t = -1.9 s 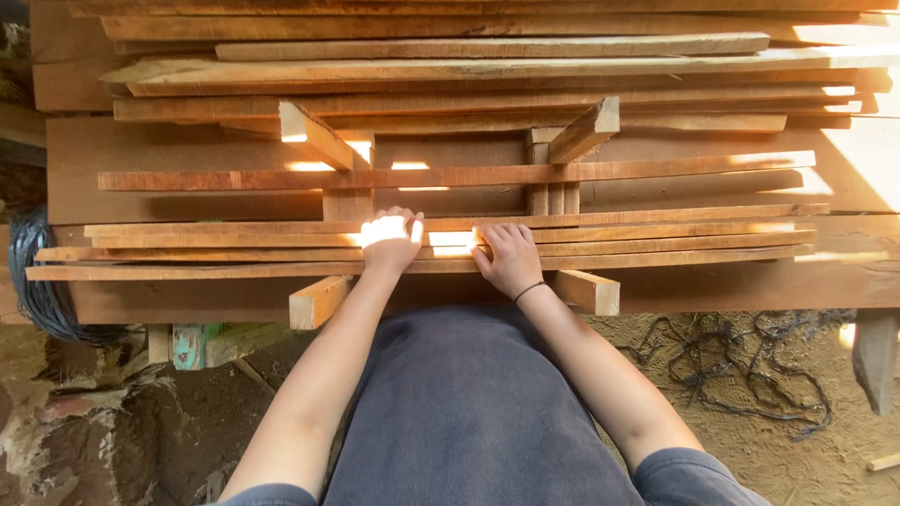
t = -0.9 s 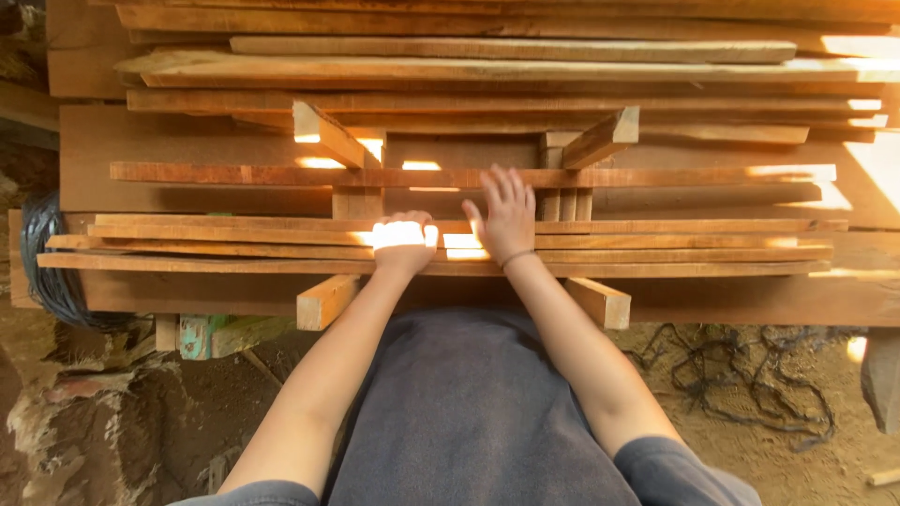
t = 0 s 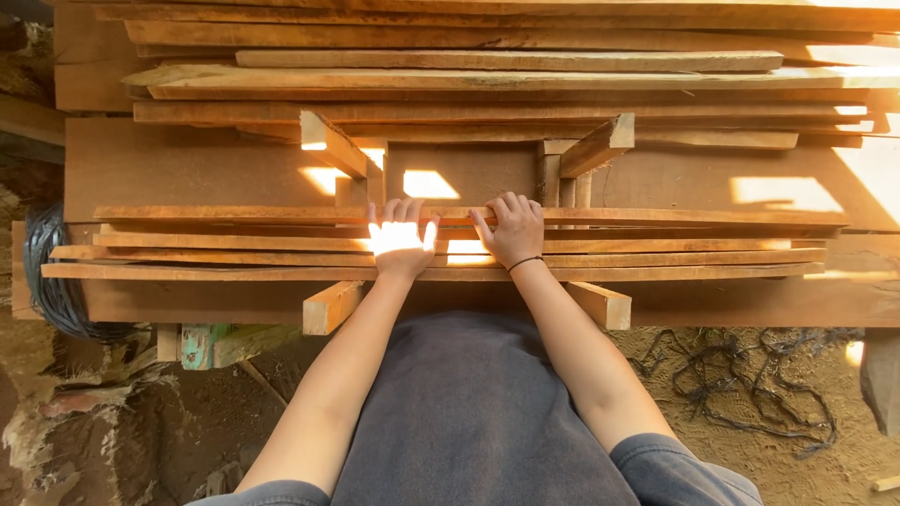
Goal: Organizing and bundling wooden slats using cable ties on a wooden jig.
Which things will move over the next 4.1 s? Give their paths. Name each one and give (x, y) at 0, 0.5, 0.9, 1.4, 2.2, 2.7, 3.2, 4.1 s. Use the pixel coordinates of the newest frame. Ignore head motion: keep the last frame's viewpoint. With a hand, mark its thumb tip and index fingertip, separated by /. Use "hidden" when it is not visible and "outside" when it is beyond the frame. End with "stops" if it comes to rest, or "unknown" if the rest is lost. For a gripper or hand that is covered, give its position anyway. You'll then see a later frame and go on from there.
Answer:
long orange wooden slat: (470, 215) (466, 223) (469, 231) (468, 230) (472, 176) (477, 188) stops
pale wooden slat: hidden hidden hidden hidden hidden (455, 220) (469, 270) (451, 278)
left hand: (439, 222)/(422, 200) (434, 215)/(425, 212) (438, 225)/(430, 230) (413, 246)/(419, 257) (425, 186)/(429, 210) (446, 243)/(436, 212) (439, 278)/(432, 274) (449, 285)/(435, 276)
right hand: (473, 215)/(488, 209) (478, 229)/(482, 209) (478, 253)/(476, 222) (471, 289)/(465, 221) (482, 236)/(477, 169) (499, 230)/(495, 212) (488, 280)/(496, 262) (495, 287)/(505, 275)

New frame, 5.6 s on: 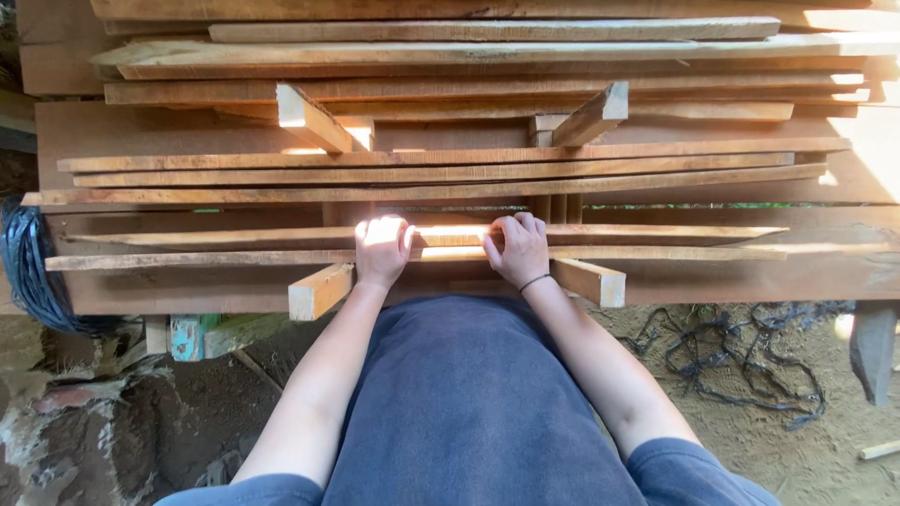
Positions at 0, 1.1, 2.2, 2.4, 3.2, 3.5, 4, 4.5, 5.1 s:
long tan wooden slat: hidden hidden (432, 225) (433, 230) (433, 234) (433, 234) (433, 234) (436, 233) (451, 222)
left hand: (418, 226)/(407, 228) (417, 226)/(423, 208) (425, 221)/(405, 213) (423, 228)/(410, 214) (412, 218)/(410, 210) (415, 217)/(407, 194) (422, 217)/(400, 198) (424, 220)/(412, 209) (432, 221)/(414, 196)
right hand: (484, 237)/(492, 228) (483, 234)/(501, 197) (472, 221)/(490, 214) (480, 235)/(484, 215) (477, 224)/(496, 194) (471, 225)/(496, 191) (472, 220)/(496, 200) (482, 238)/(480, 225) (488, 235)/(485, 210)

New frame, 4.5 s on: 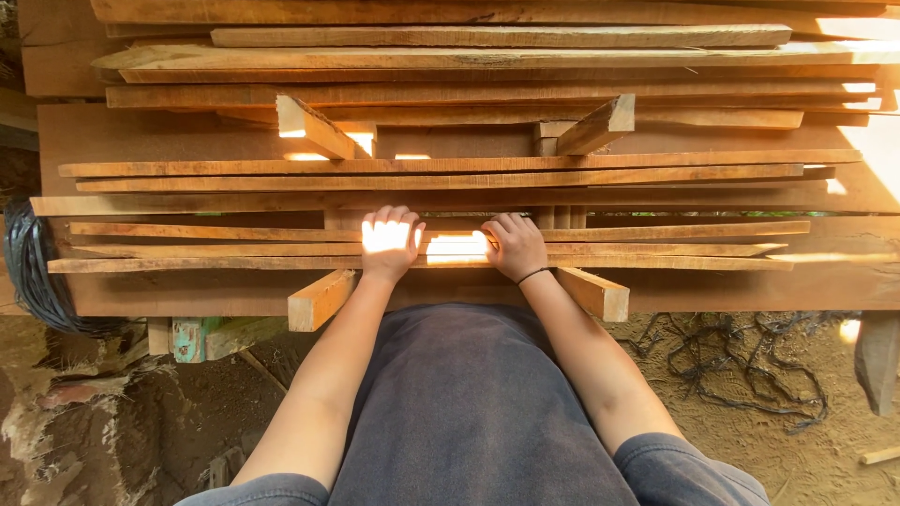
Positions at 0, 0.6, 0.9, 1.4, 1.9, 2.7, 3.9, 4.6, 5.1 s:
long tan wooden slat: (440, 236) (456, 226) (434, 215) (439, 191) (445, 201) (439, 212) (438, 239) (422, 234) (422, 234)
left hand: (428, 222)/(417, 211) (437, 223)/(419, 199) (441, 249)/(440, 251) (413, 203)/(414, 198) (433, 216)/(429, 221) (457, 231)/(427, 237) (450, 231)/(430, 230) (444, 217)/(424, 241) (433, 218)/(418, 240)
right hand: (487, 241)/(486, 227) (493, 238)/(491, 213) (480, 225)/(500, 205) (478, 207)/(503, 188) (472, 214)/(495, 190) (475, 218)/(491, 199) (485, 245)/(486, 228) (476, 228)/(492, 239) (488, 230)/(488, 238)

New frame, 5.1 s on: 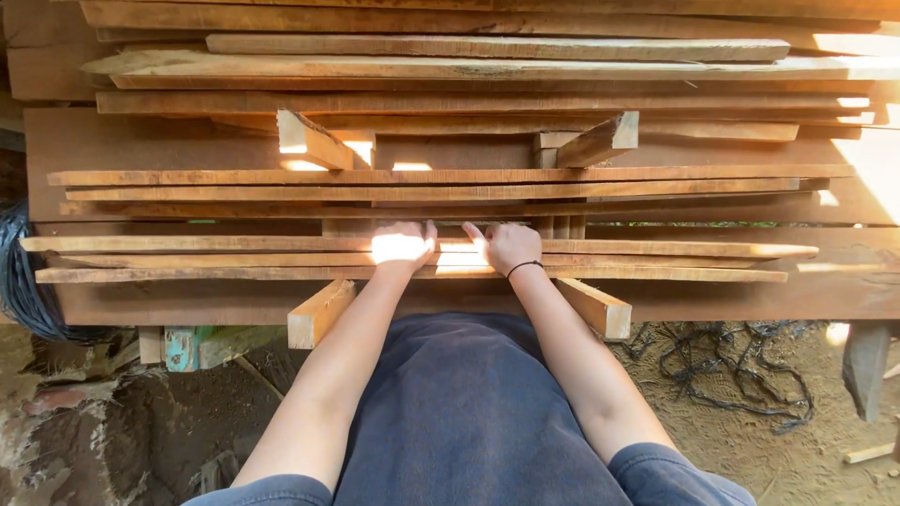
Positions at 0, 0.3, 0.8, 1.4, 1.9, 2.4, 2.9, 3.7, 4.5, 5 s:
left hand: (431, 224)/(415, 245) (428, 222)/(418, 243) (423, 227)/(415, 247) (415, 224)/(406, 243) (419, 220)/(408, 240) (424, 228)/(420, 208) (426, 223)/(414, 209) (421, 211)/(403, 219) (429, 230)/(420, 219) (424, 208)/(419, 179)
right hand: (487, 237)/(487, 245) (468, 223)/(491, 243) (484, 239)/(492, 247) (484, 237)/(485, 245) (486, 233)/(488, 242) (473, 225)/(482, 208) (475, 228)/(484, 212) (473, 214)/(490, 211) (482, 248)/(487, 217) (492, 203)/(500, 173)

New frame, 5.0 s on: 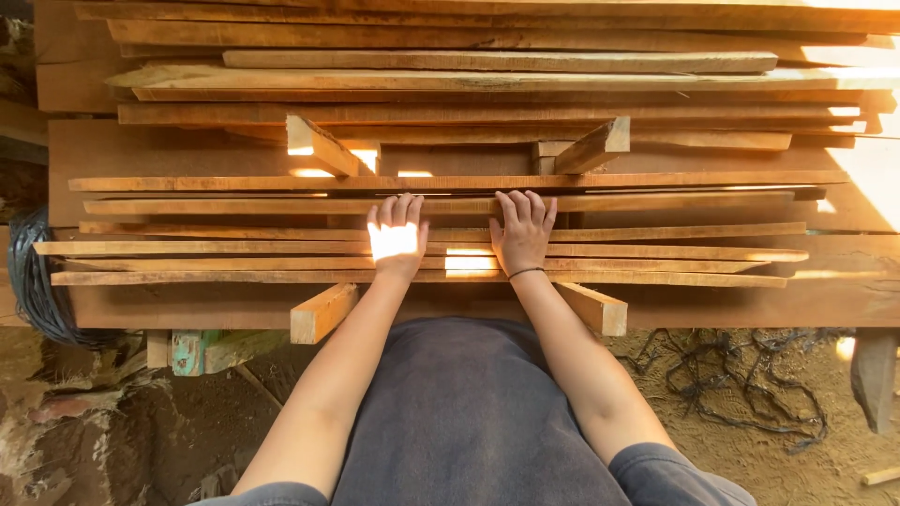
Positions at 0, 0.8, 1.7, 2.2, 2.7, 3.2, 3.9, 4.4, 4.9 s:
golden wooden slat: (440, 205) (437, 282) (457, 288) stops
reddish-brown wooden slat: hidden (470, 209) (470, 209) (470, 209) (470, 209) (461, 226) (464, 243) (471, 267) (470, 274)
left hand: (426, 225)/(422, 197) (417, 293)/(417, 277) (429, 294)/(435, 275) (436, 244)/(427, 231) (434, 235)/(427, 232) (435, 235)/(418, 214) (433, 228)/(422, 225) (432, 251)/(423, 254) (437, 262)/(426, 277)
right hand: (493, 221)/(499, 191) (498, 294)/(502, 276) (503, 294)/(506, 280) (477, 257)/(489, 237) (473, 240)/(489, 207) (466, 232)/(494, 211) (476, 245)/(484, 228) (471, 260)/(489, 253) (461, 293)/(479, 269)

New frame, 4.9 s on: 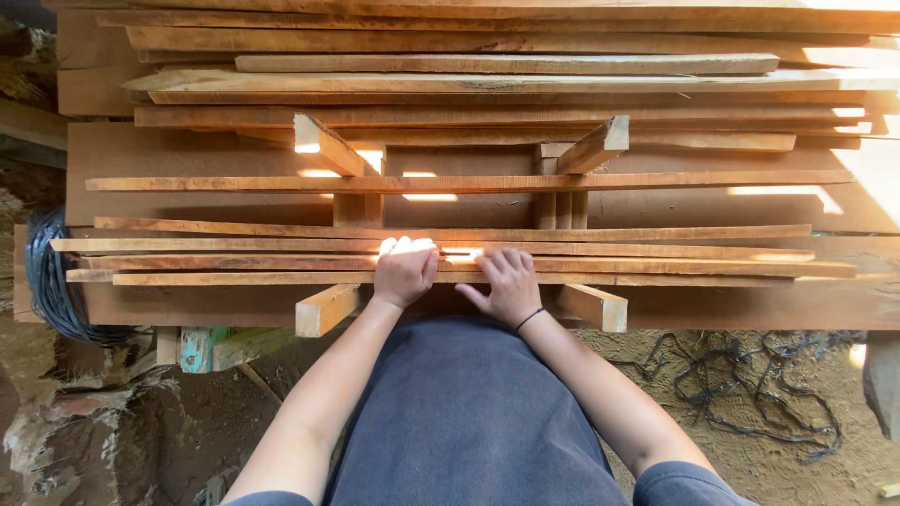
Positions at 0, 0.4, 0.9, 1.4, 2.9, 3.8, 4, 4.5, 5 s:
long orange wooden slat: (468, 183) (468, 183) (468, 183) (468, 183) (468, 183) (459, 209) (464, 224) stops
left hand: (436, 254)/(425, 270) (438, 227)/(423, 239) (436, 216)/(423, 234) (442, 227)/(427, 200) (422, 218)/(418, 214) (441, 219)/(418, 198) (440, 220)/(424, 214) (442, 240)/(429, 229) (405, 253)/(400, 271)
right hand: (459, 284)/(478, 261) (461, 279)/(477, 259) (475, 226)/(489, 202) (472, 217)/(481, 205) (468, 209)/(481, 206) (468, 208)/(483, 208) (474, 222)/(484, 221) (467, 257)/(478, 226) (484, 282)/(474, 226)

